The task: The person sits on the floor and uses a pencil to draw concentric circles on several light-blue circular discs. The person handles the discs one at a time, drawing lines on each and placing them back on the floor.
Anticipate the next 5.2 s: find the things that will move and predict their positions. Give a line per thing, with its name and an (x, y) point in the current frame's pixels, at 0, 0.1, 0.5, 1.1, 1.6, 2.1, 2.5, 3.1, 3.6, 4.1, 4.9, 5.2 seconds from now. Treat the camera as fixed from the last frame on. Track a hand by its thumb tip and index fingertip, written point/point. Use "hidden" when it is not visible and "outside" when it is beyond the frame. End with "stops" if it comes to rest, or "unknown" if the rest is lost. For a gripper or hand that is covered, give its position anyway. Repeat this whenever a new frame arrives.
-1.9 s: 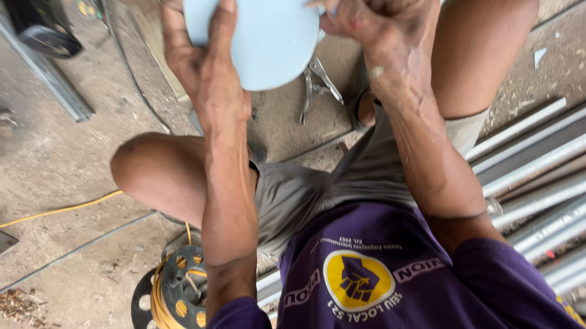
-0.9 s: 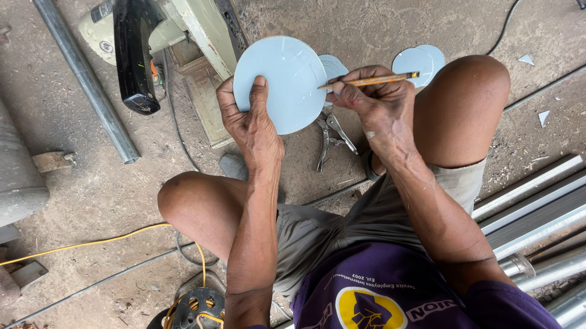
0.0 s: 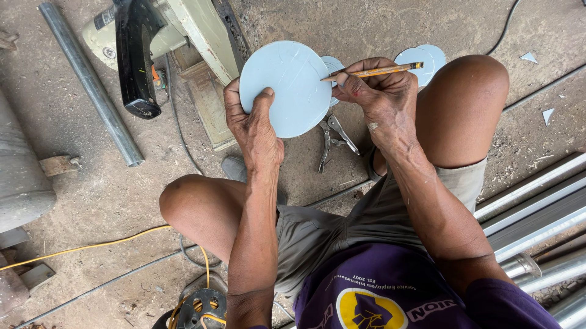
orange pencil: (374, 72) (373, 71) (371, 77) (378, 74) (380, 72) (378, 72) (377, 76) (376, 75) (378, 75) (382, 59) (380, 62) (384, 64)
left hand: (267, 94)/(254, 84) (267, 94)/(254, 85) (263, 92)/(251, 82) (272, 89)/(256, 80) (278, 91)/(261, 77) (275, 91)/(256, 79) (273, 88)/(254, 76) (274, 88)/(255, 77) (279, 93)/(260, 80) (283, 89)/(262, 75) stops
right hand: (343, 77)/(345, 73) (344, 77)/(346, 74) (342, 82)/(344, 78) (349, 81)/(349, 78) (350, 78)/(352, 75) (348, 78)/(349, 76) (347, 80)/(348, 76) (348, 82)/(348, 79) (348, 79)/(349, 77) (352, 65)/(354, 61) (351, 65)/(352, 63) (356, 68)/(356, 66)

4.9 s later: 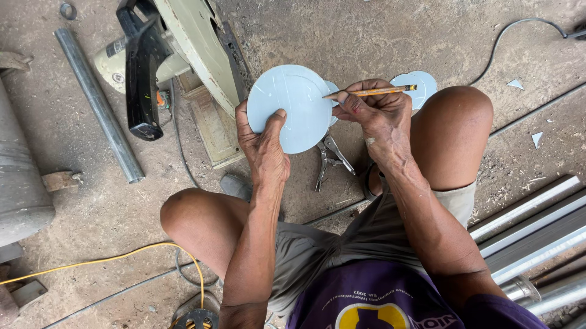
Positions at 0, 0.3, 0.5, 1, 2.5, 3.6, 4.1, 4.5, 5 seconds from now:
light-blue disc: (290, 109) (292, 110) (291, 111) (292, 109) (294, 111) (310, 127) (311, 125) (308, 120) (307, 121)
orange pencil: (371, 92) (374, 94) (374, 89) (373, 102) (375, 99) (386, 105) stops
left hand: (280, 115)/(263, 103) (283, 115)/(264, 103) (282, 116)/(263, 106) (283, 114)/(266, 103) (284, 115)/(271, 108) (304, 131)/(293, 110) (305, 130)/(296, 112) (302, 126)/(292, 110) (302, 125)/(291, 111)
right hand: (344, 95)/(345, 93) (349, 97)/(348, 95) (347, 93)/(347, 91) (346, 105)/(346, 103) (350, 99)/(350, 98) (358, 106)/(360, 104) stops

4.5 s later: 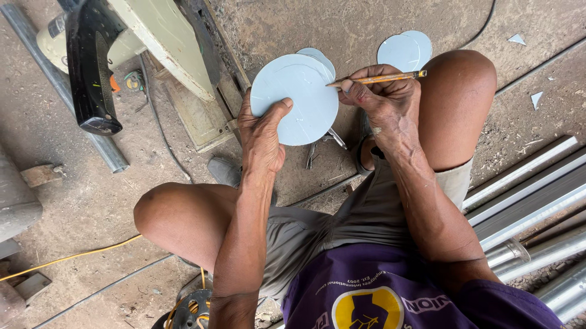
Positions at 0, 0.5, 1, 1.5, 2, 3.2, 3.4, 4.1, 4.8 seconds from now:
light-blue disc: (295, 99) (293, 100) (289, 95) (285, 93) (283, 89) (279, 92) (282, 93) (280, 91) (286, 97)
orange pencil: (376, 80) (375, 77) (374, 75) (370, 82) (368, 83) (361, 89) (366, 86) (362, 86) (366, 78)
left hand: (288, 105)/(275, 88) (287, 105)/(274, 89) (283, 100)/(269, 84) (278, 100)/(262, 82) (274, 97)/(261, 81) (269, 96)/(252, 82) (271, 96)/(259, 83) (268, 96)/(256, 83) (273, 104)/(265, 97)
right hand: (347, 83)/(349, 80) (346, 81)/(348, 78) (346, 81)/(347, 78) (340, 86)/(342, 85) (339, 88)/(341, 85) (333, 93)/(335, 91) (338, 90)/(339, 87) (337, 91)/(338, 88) (338, 84)/(342, 80)

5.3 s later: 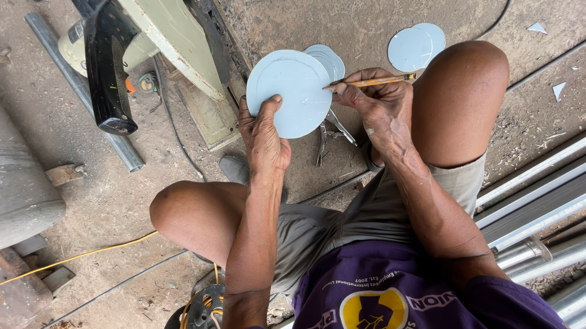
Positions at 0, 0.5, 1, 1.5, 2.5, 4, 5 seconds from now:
light-blue disc: (289, 94) (288, 93) (285, 91) (301, 100) (298, 98) (290, 91) (301, 104)
orange pencil: (369, 82) (370, 79) (368, 88) (386, 75) (376, 75) (371, 88) (379, 85)
left hand: (277, 100)/(267, 90) (275, 99)/(264, 87) (275, 99)/(262, 87) (294, 108)/(282, 88) (289, 107)/(276, 84) (286, 104)/(270, 86) (293, 109)/(282, 89)
right hand: (344, 86)/(344, 84) (343, 84)/(345, 81) (342, 91)/(343, 88) (356, 79)/(359, 75) (349, 80)/(351, 78) (345, 90)/(345, 88) (350, 90)/(352, 85)

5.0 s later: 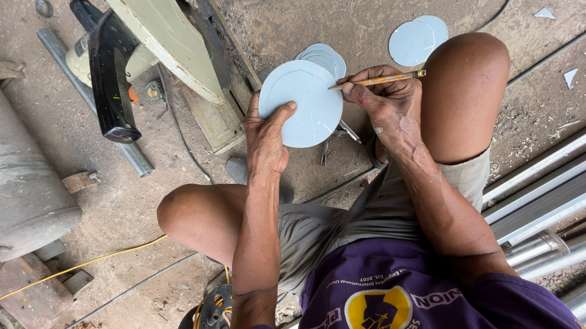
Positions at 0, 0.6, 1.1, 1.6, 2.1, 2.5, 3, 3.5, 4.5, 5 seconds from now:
light-blue disc: (300, 103) (296, 100) (292, 98) (290, 97) (292, 99) (291, 98) (287, 96) (297, 102) (290, 97) (288, 96)
orange pencil: (378, 80) (373, 81) (368, 80) (366, 80) (371, 85) (367, 82) (365, 82) (377, 78) (369, 85) (368, 88)
left hand: (293, 108)/(281, 89) (288, 104)/(273, 89) (284, 103)/(271, 89) (282, 101)/(267, 89) (282, 103)/(271, 91) (283, 102)/(270, 91) (281, 102)/(265, 89) (287, 106)/(275, 92) (282, 103)/(267, 88) (280, 103)/(266, 90)

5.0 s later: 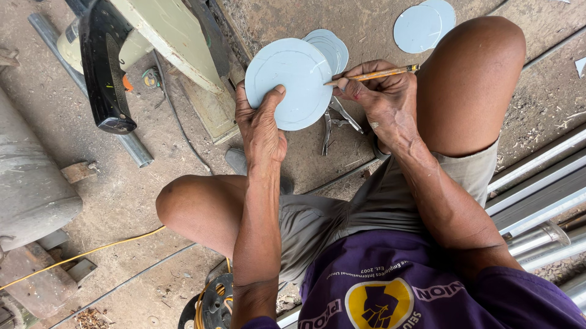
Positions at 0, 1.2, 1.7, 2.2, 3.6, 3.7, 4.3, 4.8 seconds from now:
light-blue disc: (288, 84) (285, 79) (286, 76) (316, 111) (337, 72) (337, 72) hidden hidden
orange pencil: (372, 75) (366, 72) (410, 47) hidden hidden hidden (475, 1) (383, 29)
light-blue disc: (417, 28) (417, 28) (417, 28) (417, 28) (418, 13) (421, 14) (330, 16) (220, 97)
left hand: (281, 91)/(265, 77) (278, 88)/(259, 80) (280, 88)/(269, 80) (313, 107)/(303, 101) (411, 38)/(415, 30) (406, 42)/(408, 35) (286, 45)/(293, 42) (249, 79)/(258, 75)
right hand: (345, 80)/(346, 75) (339, 77)/(340, 75) (372, 48)/(377, 49) outside unknown

